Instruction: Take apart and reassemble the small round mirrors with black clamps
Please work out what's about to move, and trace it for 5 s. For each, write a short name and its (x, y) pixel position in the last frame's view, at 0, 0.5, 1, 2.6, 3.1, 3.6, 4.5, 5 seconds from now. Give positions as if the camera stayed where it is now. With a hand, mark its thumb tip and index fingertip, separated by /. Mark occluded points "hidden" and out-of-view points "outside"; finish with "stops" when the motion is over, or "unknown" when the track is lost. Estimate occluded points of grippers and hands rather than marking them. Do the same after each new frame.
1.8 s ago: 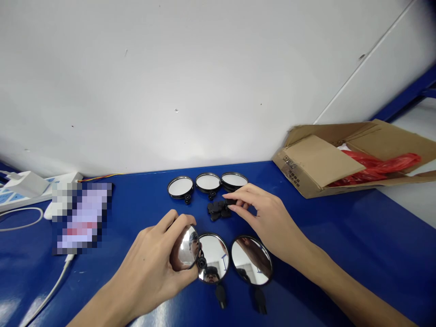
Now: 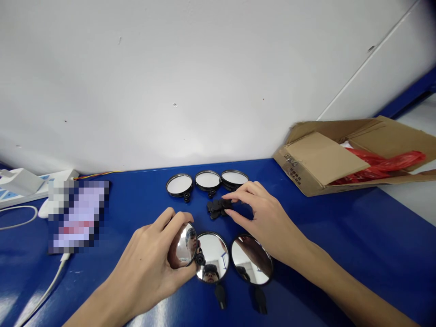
small round mirror with black rim: (183, 245) (180, 242) (207, 177) stops
small round mirror with black rim: (212, 257) (212, 257) (212, 257) (212, 257) (212, 257) (210, 260) (189, 226) (188, 231)
small black plastic clamp: (221, 295) (221, 295) (221, 295) (221, 295) (221, 295) (221, 298) (213, 245) (214, 249)
left hand: (183, 251)/(194, 227) (188, 262)/(193, 220) (182, 220)/(177, 200) (183, 224)/(183, 224) (198, 248)/(201, 228) (206, 283)/(223, 241) (195, 242)/(188, 203) (197, 245)/(188, 205)
right hand: (231, 207)/(223, 202) (209, 262)/(190, 260) (221, 189)/(211, 188) unknown

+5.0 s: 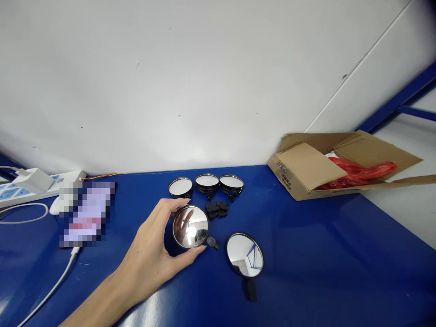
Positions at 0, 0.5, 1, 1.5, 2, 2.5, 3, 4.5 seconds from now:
small round mirror with black rim: (190, 227) (183, 220) (186, 240) (190, 263) (185, 262) (185, 253) stops
small black plastic clamp: (213, 243) (209, 228) (198, 256) (215, 234) (229, 215) (242, 200) (238, 209) (230, 211)
left hand: (198, 240)/(191, 203) (196, 230)/(179, 196) (185, 255)/(202, 212) (184, 263)/(190, 272) (171, 258)/(188, 268) (170, 259)/(193, 255) (171, 261)/(190, 258) (173, 262)/(191, 259)

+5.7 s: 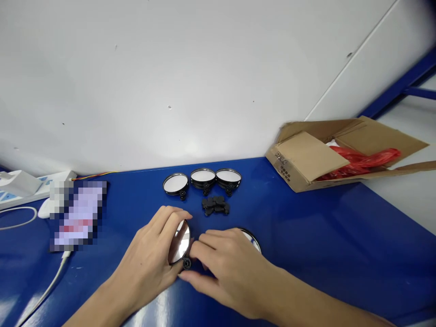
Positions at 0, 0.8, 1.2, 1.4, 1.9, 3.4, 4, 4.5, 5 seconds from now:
small round mirror with black rim: (179, 242) (176, 181) stops
small round mirror with black rim: (249, 243) (249, 243) (249, 243) (249, 243) (242, 249) (182, 246) (180, 268) (184, 266) (178, 246)
small black plastic clamp: (249, 287) (249, 287) (249, 287) (249, 287) (249, 286) (203, 254) (199, 291) (218, 289) (207, 239)
left hand: (170, 250)/(192, 221) (167, 211)/(150, 182) (167, 210)/(153, 184) (169, 212)/(157, 186) (171, 213)/(162, 190) (180, 250)/(198, 225) (184, 261)/(188, 269) (180, 258)/(192, 270) (180, 238)/(189, 240)
right hand: (182, 273)/(200, 266) (181, 187)/(187, 194) (180, 190)/(189, 197) (186, 192)/(194, 200) (239, 241)/(249, 230) (195, 249)/(206, 255) (189, 306)/(204, 306) (215, 294)/(225, 299) (199, 239)/(206, 241)

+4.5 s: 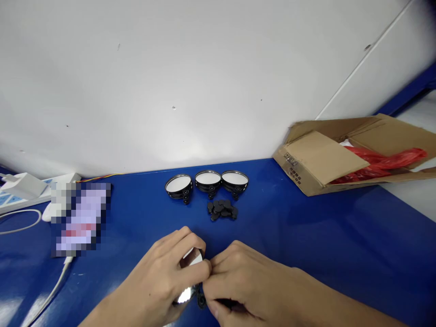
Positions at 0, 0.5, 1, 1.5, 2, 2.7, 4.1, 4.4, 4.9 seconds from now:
small round mirror with black rim: (189, 276) (182, 253) (183, 253) (182, 253) (182, 253) (182, 254) (189, 263) (186, 258) (238, 166)
small black plastic clamp: (226, 303) (213, 247) (225, 247) (228, 228) (224, 224) (225, 221) stops
left hand: (185, 268)/(198, 283) (184, 246)/(193, 248) (186, 246)/(195, 246) (185, 248)/(194, 248) (184, 250)/(195, 248) (183, 250)/(197, 247) (199, 260)/(203, 230) (190, 257)/(199, 226) (188, 237)/(184, 201)
right hand: (224, 310)/(235, 318) (205, 248)/(212, 250) (217, 260)/(215, 244) (227, 235)/(226, 230) (227, 225)/(229, 223) (229, 223)/(232, 221) (199, 274)/(218, 275) (199, 273)/(215, 271) (248, 178)/(250, 188)

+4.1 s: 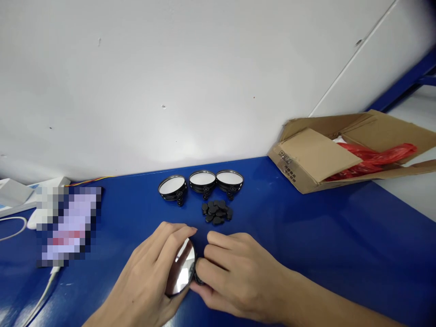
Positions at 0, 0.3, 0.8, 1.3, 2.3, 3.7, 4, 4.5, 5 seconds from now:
small round mirror with black rim: (181, 267) (179, 262) (232, 165) (229, 177) stops
left hand: (192, 264)/(196, 233) (184, 260)/(192, 228) (181, 240)/(176, 203) (181, 241)/(179, 205) (187, 246)/(187, 211) (187, 247)/(188, 211) (187, 245)/(187, 211) (186, 244)/(188, 214) (185, 243)/(188, 217)
right hand: (192, 279)/(212, 279) (192, 278)/(209, 274) (241, 177)/(244, 188) (231, 185)/(247, 200) (225, 182)/(244, 196) (230, 183)/(244, 197) (232, 184)/(247, 200) (241, 184)/(254, 205) (241, 200)/(247, 208)

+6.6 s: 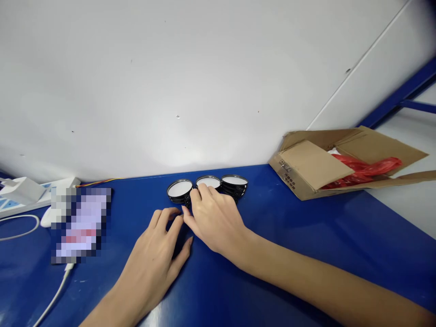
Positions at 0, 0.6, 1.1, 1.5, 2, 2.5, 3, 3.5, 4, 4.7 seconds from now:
small round mirror with black rim: (180, 188) (179, 188) (179, 189) (178, 193) (187, 241) (193, 241) (199, 258) (192, 256) (186, 245) (186, 247)
small round mirror with black rim: (180, 197) (179, 197) (178, 198) (177, 202) (181, 249) (186, 246) (202, 233) stops
small black plastic clamp: (226, 222) (226, 222) (226, 222) (226, 222) (226, 222) (226, 222) (226, 222) (229, 217) (232, 213) (219, 239)
left hand: (187, 235)/(190, 223) (170, 229)/(180, 220) (176, 226)/(181, 221) (172, 223)/(166, 229) (195, 251)/(193, 212) (201, 254)/(197, 216) (197, 260)/(211, 238) (201, 257)/(211, 228) (199, 248)/(195, 221) (201, 247)/(202, 212)
right hand: (188, 205)/(195, 203) (184, 202)/(192, 206) (184, 203)/(190, 205) (186, 211)/(190, 210) (207, 252)/(213, 251) (215, 253)/(221, 250) (216, 262)/(225, 269) (226, 231)/(227, 239) (233, 214)/(231, 209) (223, 242)/(218, 237)

